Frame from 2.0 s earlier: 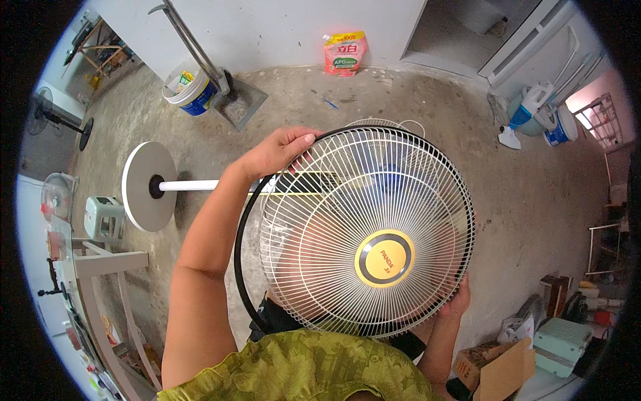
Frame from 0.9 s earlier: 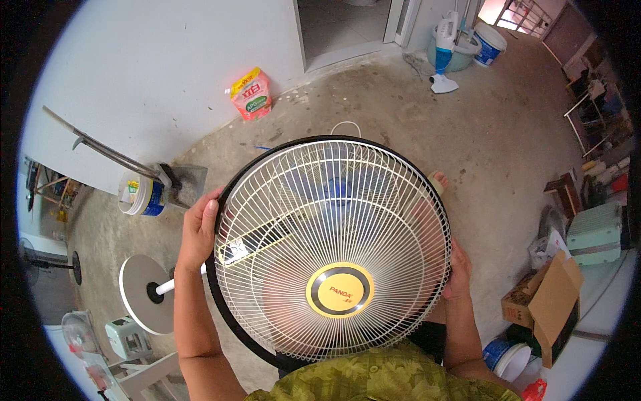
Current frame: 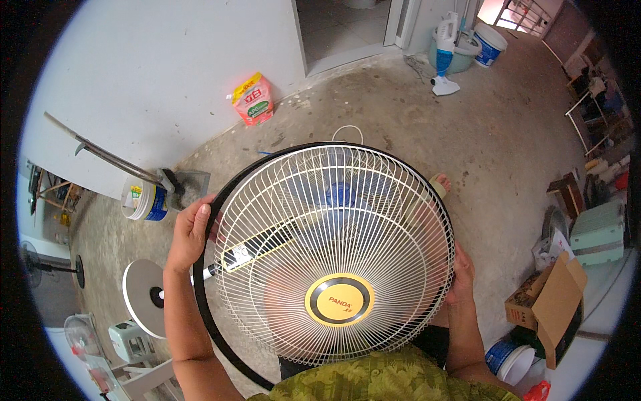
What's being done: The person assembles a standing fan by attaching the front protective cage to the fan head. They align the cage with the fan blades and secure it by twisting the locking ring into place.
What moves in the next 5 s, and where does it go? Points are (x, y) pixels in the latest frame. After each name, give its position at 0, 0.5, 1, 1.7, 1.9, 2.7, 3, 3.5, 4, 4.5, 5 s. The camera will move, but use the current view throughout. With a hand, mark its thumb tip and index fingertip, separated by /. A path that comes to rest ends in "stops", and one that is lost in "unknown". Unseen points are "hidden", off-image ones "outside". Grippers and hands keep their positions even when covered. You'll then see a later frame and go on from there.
white wire front fan cage with yellow badge: (337, 269) (340, 268) (341, 272) (339, 269) (341, 268) (338, 272) (339, 272) (342, 273) (345, 273) (343, 275) (348, 207)
black plastic locking ring: (322, 144) (330, 144) (268, 173) (270, 174) (275, 176) (256, 190) (255, 196) (257, 201) (261, 199) (279, 187) (296, 111)
left hand: (207, 204)/(218, 197) (213, 212)/(223, 204) (220, 209)/(236, 211) (224, 212)/(239, 204) (230, 217)/(243, 209) (225, 263)/(232, 241) (226, 272)/(233, 252) (229, 269)/(239, 249) (236, 271)/(242, 248) (233, 275)/(238, 258) (232, 196)/(239, 181)
right hand: (457, 255)/(449, 238) (457, 253)/(447, 237) (460, 256)/(449, 243) (458, 252)/(447, 240) (458, 251)/(446, 241) (459, 247)/(447, 242) (459, 246)/(447, 239) (459, 247)/(443, 241) (461, 248)/(444, 245) (456, 249)/(443, 242) (456, 194)/(441, 192)

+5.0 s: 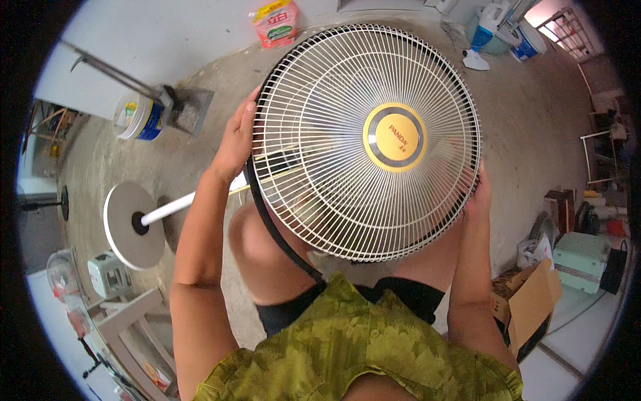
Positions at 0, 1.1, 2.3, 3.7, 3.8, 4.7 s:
white wire front fan cage with yellow badge: (379, 140) (364, 134) stops
black plastic locking ring: (346, 28) (359, 68) (365, 70) (349, 70) (349, 70) (362, 70)
left hand: (252, 102)/(262, 89) (288, 105)/(292, 103) (287, 103)/(290, 102) (289, 101)/(292, 99) stops
right hand: (481, 161)/(467, 154) (431, 145)/(440, 143) (429, 147)/(432, 148) (433, 150)/(429, 150) (434, 151)/(432, 153) (434, 153)/(436, 152)

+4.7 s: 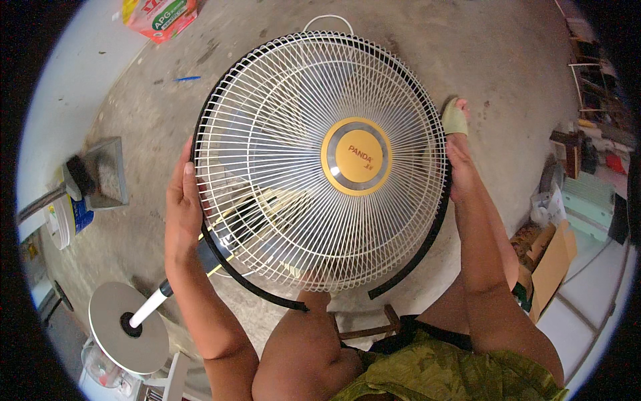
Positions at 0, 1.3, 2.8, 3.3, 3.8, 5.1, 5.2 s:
white wire front fan cage with yellow badge: (338, 159) (336, 160) (337, 162) (338, 161) (337, 162) (334, 172) (334, 171)
black plastic locking ring: (306, 34) (288, 38) (324, 35) (365, 41) (363, 41) (200, 128) (200, 126)
right hand: (447, 144)/(445, 134) (447, 144)/(449, 129) (448, 149)/(437, 141) (447, 150)/(435, 138) (446, 148)/(434, 138) (446, 141)/(433, 131) (446, 141)/(433, 131)

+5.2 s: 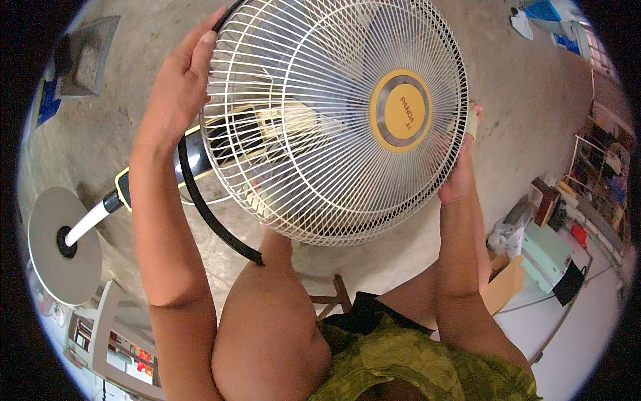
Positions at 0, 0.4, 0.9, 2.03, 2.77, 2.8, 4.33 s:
white wire front fan cage with yellow badge: (361, 114) (364, 108) (435, 121) (579, 197) (534, 187) (532, 185) (508, 158)
black plastic locking ring: (232, 8) outside outside hidden (584, 179) (582, 176) (533, 124)
left hand: (212, 36)/(223, 21) (205, 40)/(209, 22) (378, 154)/(369, 11) unknown
right hand: (467, 136)/(453, 122) (475, 140)/(448, 122) (498, 156)/(471, 131) (557, 302)/(559, 266) (569, 213)/(556, 225) (568, 211)/(555, 224) (536, 166)/(537, 179)

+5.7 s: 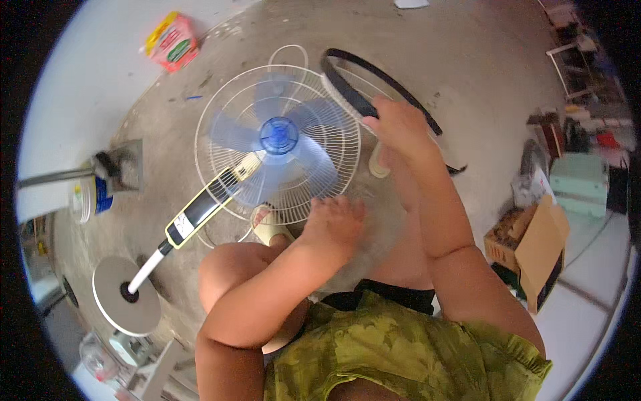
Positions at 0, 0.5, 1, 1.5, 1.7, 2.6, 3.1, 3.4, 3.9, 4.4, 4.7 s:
white wire front fan cage with yellow badge: (373, 112) (411, 114) (406, 108) (413, 109) (389, 99) (411, 108) (420, 122) (420, 123) (420, 126) (385, 98) (373, 98)
left hand: (358, 236)/(365, 202) (351, 237)/(358, 201) (341, 228)/(351, 196) (344, 232)/(353, 198) (350, 231)/(355, 196) (346, 238)/(355, 203) (342, 238)/(353, 203) (342, 238)/(354, 202) (341, 238)/(352, 202) (344, 240)/(353, 203) (348, 238)/(354, 204)
right hand: (382, 124)/(392, 115) (370, 125)/(381, 117) (366, 124)/(379, 118) (365, 126)/(378, 119) (370, 130)/(382, 118) (363, 129)/(379, 118) (361, 128)/(377, 117) (362, 128)/(377, 115) (361, 127)/(375, 118) (365, 127)/(376, 112) (370, 127)/(381, 110)

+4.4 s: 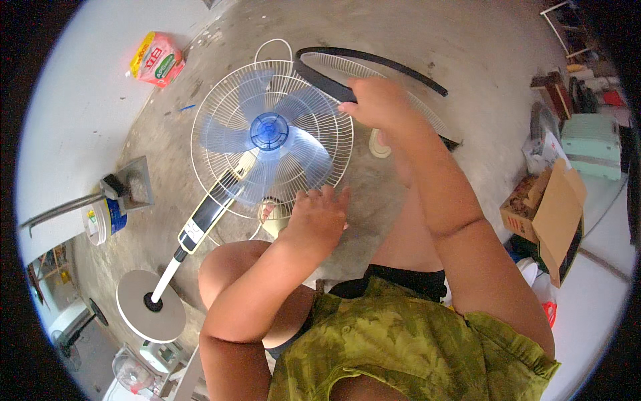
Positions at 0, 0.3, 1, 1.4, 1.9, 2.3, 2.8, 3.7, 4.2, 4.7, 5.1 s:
white wire front fan cage with yellow badge: (361, 76) (346, 79) (337, 78) (336, 76) (335, 74) (335, 76) (334, 91) (334, 94) (342, 98) (355, 102) (355, 102)
black plastic locking ring: (322, 83) (328, 84) (325, 82) (326, 82) (327, 80) (326, 77) (333, 67) (331, 72) (330, 66) (345, 45) outside
left hand: (340, 228)/(344, 188) (344, 225)/(346, 189) (344, 218)/(349, 189) (345, 223)/(349, 189) (345, 221)/(349, 188) (344, 219)/(348, 187) (340, 219)/(348, 188) stops
right hand: (344, 109)/(354, 92) (348, 109)/(359, 89) (347, 114)/(355, 84) (348, 114)/(352, 79) (346, 110)/(351, 78) (345, 106)/(351, 76) (346, 95)/(358, 67) (352, 99)/(360, 75) (350, 96)/(360, 69) (366, 70)/(378, 50) (394, 23)/(412, 6)

